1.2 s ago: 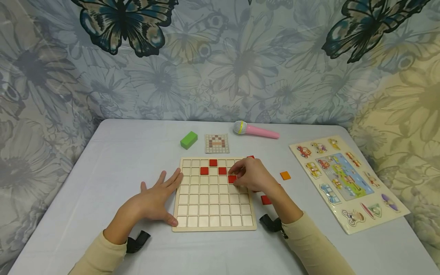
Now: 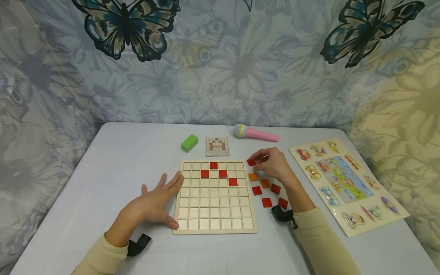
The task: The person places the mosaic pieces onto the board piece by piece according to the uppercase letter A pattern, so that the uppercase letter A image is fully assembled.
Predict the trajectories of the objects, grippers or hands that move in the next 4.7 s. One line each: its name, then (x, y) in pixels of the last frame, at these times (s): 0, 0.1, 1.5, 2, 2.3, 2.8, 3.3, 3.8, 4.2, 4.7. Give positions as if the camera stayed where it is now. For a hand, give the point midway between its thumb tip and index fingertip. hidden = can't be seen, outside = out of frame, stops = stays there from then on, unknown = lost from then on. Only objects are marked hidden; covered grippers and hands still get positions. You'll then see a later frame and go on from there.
red square mosaic tile: (251, 162) (251, 162) (250, 163) (249, 164) (249, 166) (245, 168) (240, 170) (229, 175) (218, 178) (204, 181)
right hand: (258, 163) (258, 163) (257, 163) (256, 165) (256, 166) (250, 169) (245, 171) (237, 176) (224, 181) (210, 183)

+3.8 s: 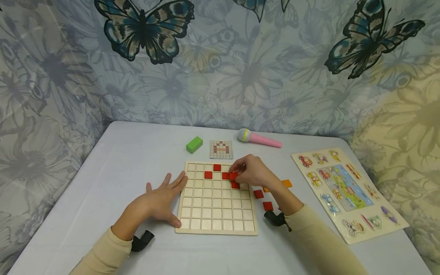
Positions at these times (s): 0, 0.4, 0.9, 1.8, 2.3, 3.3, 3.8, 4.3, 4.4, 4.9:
red square mosaic tile: (233, 176) (222, 179) (208, 181) (199, 182) stops
right hand: (241, 178) (228, 182) (214, 183) (206, 184) (206, 184) (204, 185) (212, 182) (230, 182) (234, 182) (257, 181)

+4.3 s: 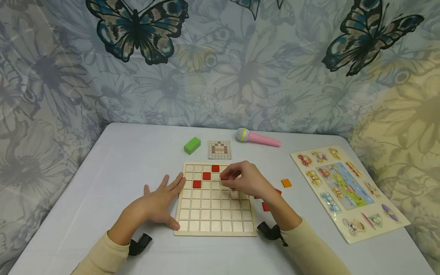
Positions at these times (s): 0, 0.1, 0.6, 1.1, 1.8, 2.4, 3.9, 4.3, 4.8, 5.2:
red square mosaic tile: (278, 192) (278, 192) (278, 192) (278, 192) (277, 193) (277, 193) (275, 189) (275, 187) stops
right hand: (228, 183) (232, 183) (256, 181) (270, 185) (280, 192) (282, 195) (278, 190) (278, 189) stops

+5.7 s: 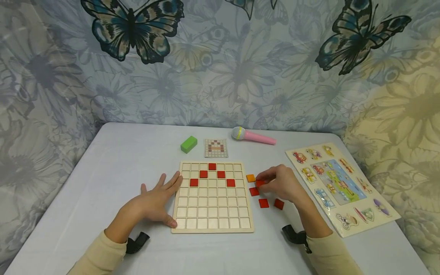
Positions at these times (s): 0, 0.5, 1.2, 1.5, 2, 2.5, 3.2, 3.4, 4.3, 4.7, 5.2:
red square mosaic tile: (260, 183) (248, 185) (236, 187) (234, 188) (232, 191) stops
right hand: (265, 184) (252, 186) (240, 189) (239, 190) (238, 193) (237, 194) (242, 186) (245, 184) (261, 191) stops

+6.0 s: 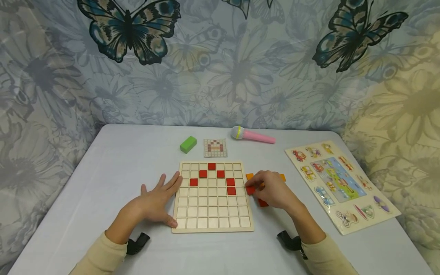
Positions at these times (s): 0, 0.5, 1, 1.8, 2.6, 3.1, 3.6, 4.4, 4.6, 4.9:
red square mosaic tile: (251, 190) (244, 189) (235, 188) (216, 191) (199, 189) (194, 190) stops
right hand: (257, 191) (251, 191) (241, 190) (222, 193) (205, 192) (200, 192) stops

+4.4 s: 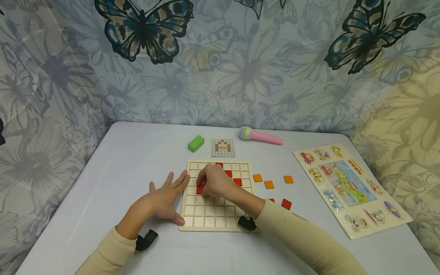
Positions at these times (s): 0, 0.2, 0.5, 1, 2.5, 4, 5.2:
right hand: (206, 192) (206, 192) (206, 192) (207, 193) (260, 194) (278, 204) (276, 198)

